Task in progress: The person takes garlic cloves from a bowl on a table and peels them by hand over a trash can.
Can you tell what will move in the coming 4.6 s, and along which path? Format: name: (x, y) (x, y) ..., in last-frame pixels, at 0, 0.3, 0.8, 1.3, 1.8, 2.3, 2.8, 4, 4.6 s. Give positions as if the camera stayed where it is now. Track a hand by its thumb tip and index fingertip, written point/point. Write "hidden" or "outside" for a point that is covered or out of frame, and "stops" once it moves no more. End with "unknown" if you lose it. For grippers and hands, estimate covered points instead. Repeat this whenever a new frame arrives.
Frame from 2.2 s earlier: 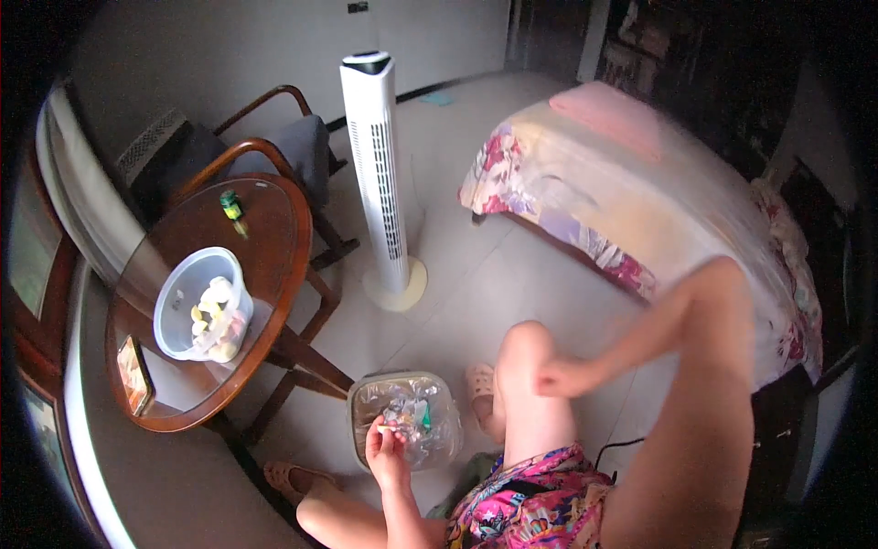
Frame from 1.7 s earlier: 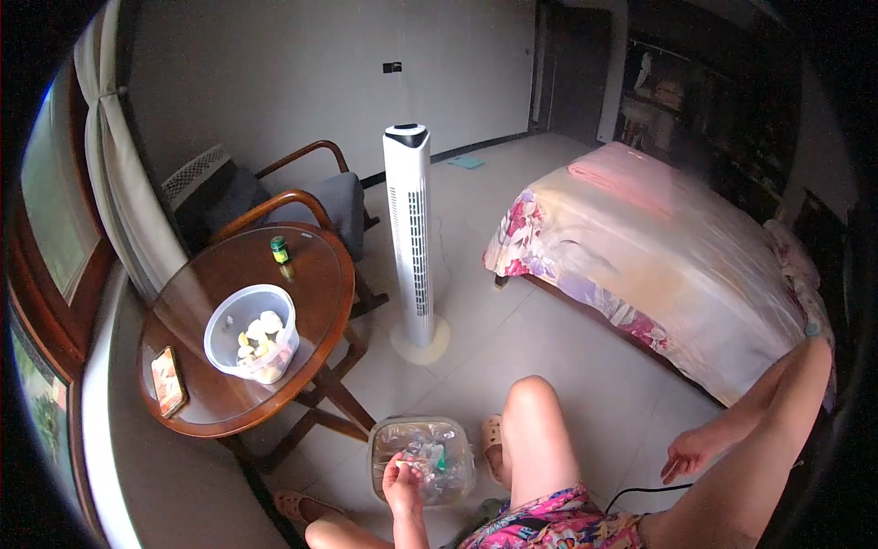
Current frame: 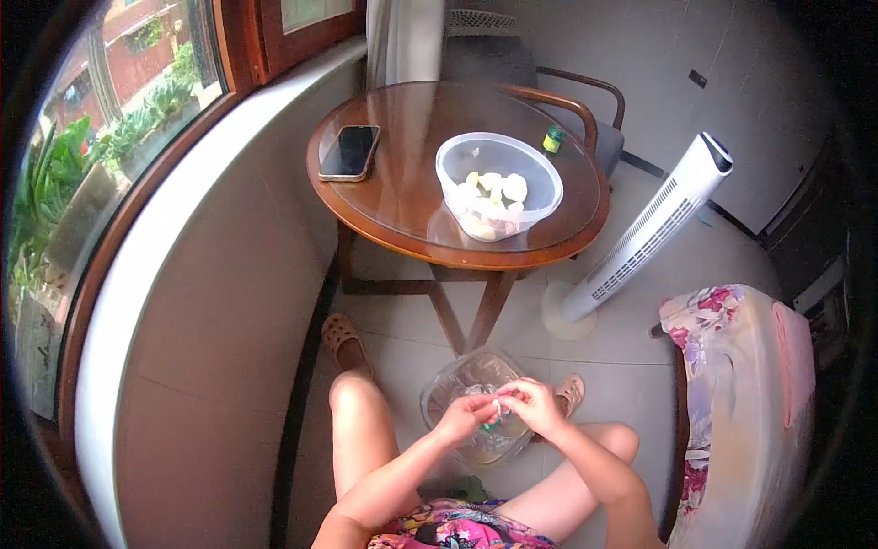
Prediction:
small garlic clove: (495, 404) (494, 387) (496, 389) (476, 372) (472, 369) (490, 388) (490, 376) (475, 366) (494, 378)
left hand: (496, 407)/(503, 399) (496, 393)/(498, 384) (501, 394)/(501, 389) (484, 375)/(486, 368) (477, 371)/(483, 365) (491, 393)/(491, 384) (493, 386)/(491, 372) (476, 367)/(481, 360) (481, 371)/(483, 373)
right hand: (504, 398)/(502, 391) (496, 379)/(498, 379) (499, 348)/(497, 332) (372, 167)/(365, 159) (442, 265)/(431, 260) (497, 390)/(498, 389) (507, 376)/(504, 376) (505, 390)/(505, 390) (497, 384)/(498, 382)

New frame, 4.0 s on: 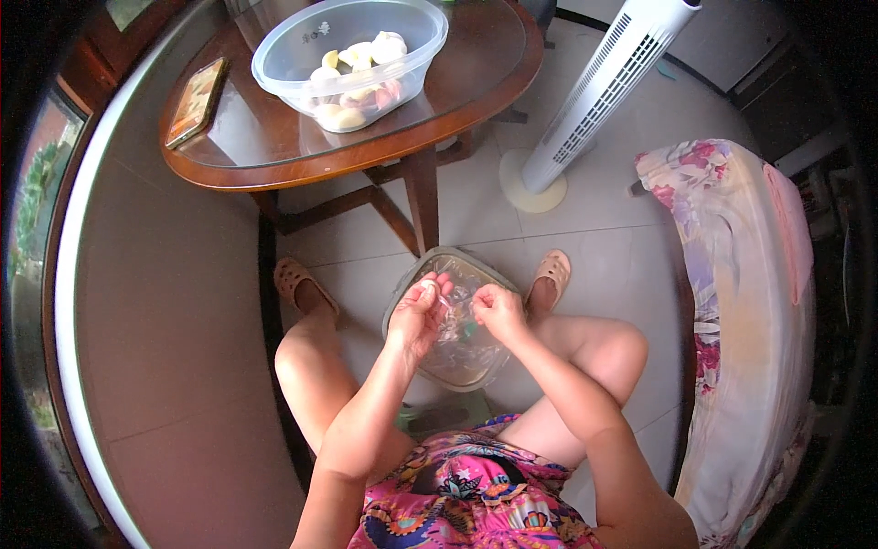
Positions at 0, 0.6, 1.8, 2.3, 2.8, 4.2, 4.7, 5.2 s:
small garlic clove: (428, 285) (454, 295) (450, 302) (440, 299) (443, 304) (437, 291) (442, 293) (451, 293)
left hand: (430, 286)/(434, 276) (437, 290)/(441, 291) (454, 309)/(457, 296) (448, 310)/(447, 296) (451, 314)/(447, 298) (435, 295)/(437, 282) (447, 300)/(443, 288) (445, 298)/(448, 288)
right hand: (474, 301)/(475, 301) (458, 302)/(460, 298) (467, 301)/(469, 297) (475, 297)/(477, 293) (463, 307)/(457, 294) stops

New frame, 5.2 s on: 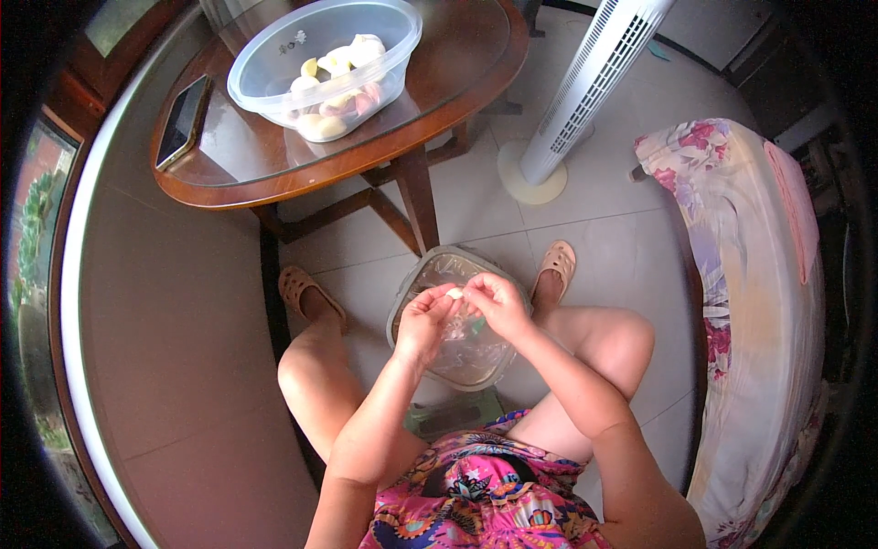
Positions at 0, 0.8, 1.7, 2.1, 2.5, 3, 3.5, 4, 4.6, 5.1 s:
left hand: (449, 297)/(451, 287) (442, 292)/(442, 277) (456, 304)/(450, 290) (457, 305)/(451, 290) (458, 306)/(451, 290) (459, 306)/(454, 290) (461, 303)/(452, 284) (456, 303)/(453, 290) (462, 309)/(460, 294) (463, 310)/(462, 296)

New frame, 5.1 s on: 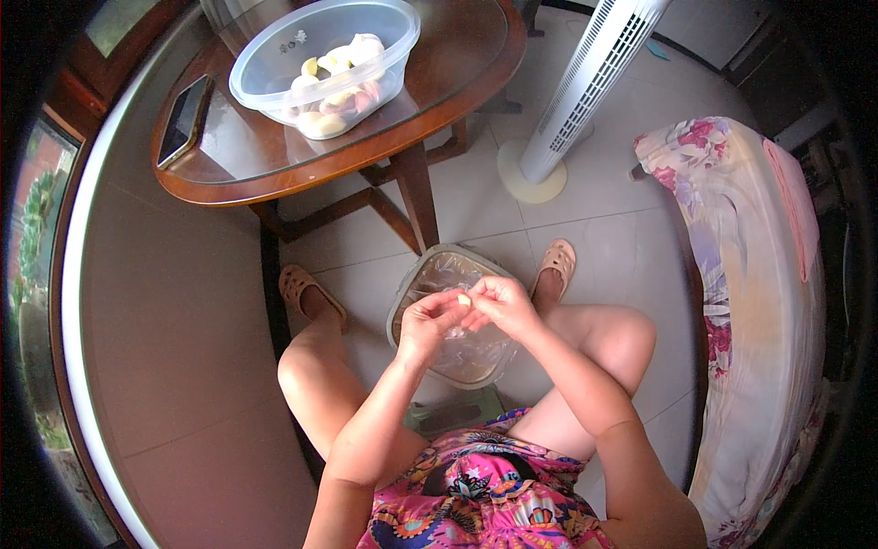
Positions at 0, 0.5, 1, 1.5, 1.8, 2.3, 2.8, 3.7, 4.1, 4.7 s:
small garlic clove: (464, 299) (465, 303) (464, 302) (462, 303) (460, 299) (460, 303) (456, 300) (446, 291) (451, 293) (456, 296)
left hand: (462, 308)/(461, 294) (466, 312)/(465, 297) (461, 311)/(463, 298) (455, 307)/(459, 296) (456, 305)/(458, 292) (458, 307)/(459, 295) (452, 303)/(454, 293) (442, 296)/(447, 282) (444, 298)/(447, 286) (450, 302)/(452, 291)

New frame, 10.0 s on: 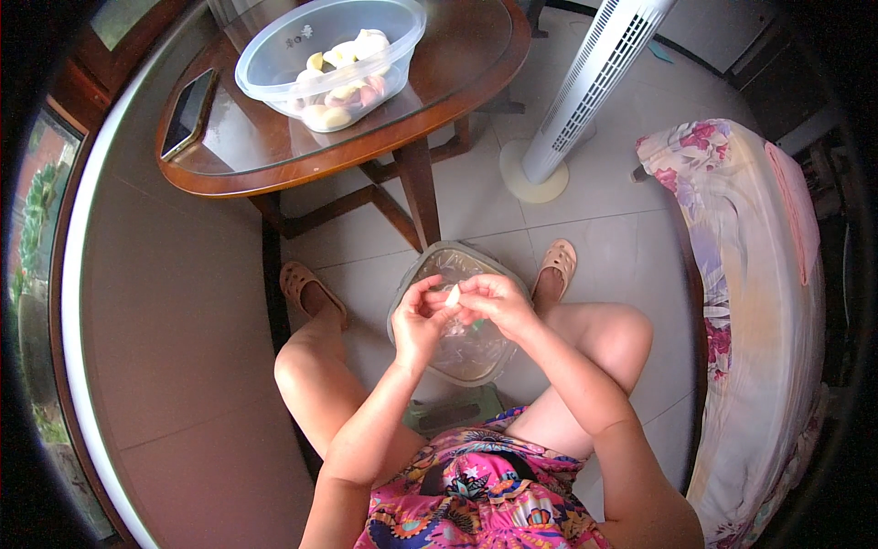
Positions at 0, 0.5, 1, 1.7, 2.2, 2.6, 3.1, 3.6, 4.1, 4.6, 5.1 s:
left hand: (457, 304)/(441, 279) (448, 300)/(445, 282) (454, 304)/(448, 289) (453, 304)/(449, 281) (452, 308)/(455, 287) (455, 306)/(453, 283) (441, 296)/(443, 276) (439, 293)/(444, 279) (448, 295)/(449, 285) (449, 301)/(452, 292) (441, 294)/(443, 287)

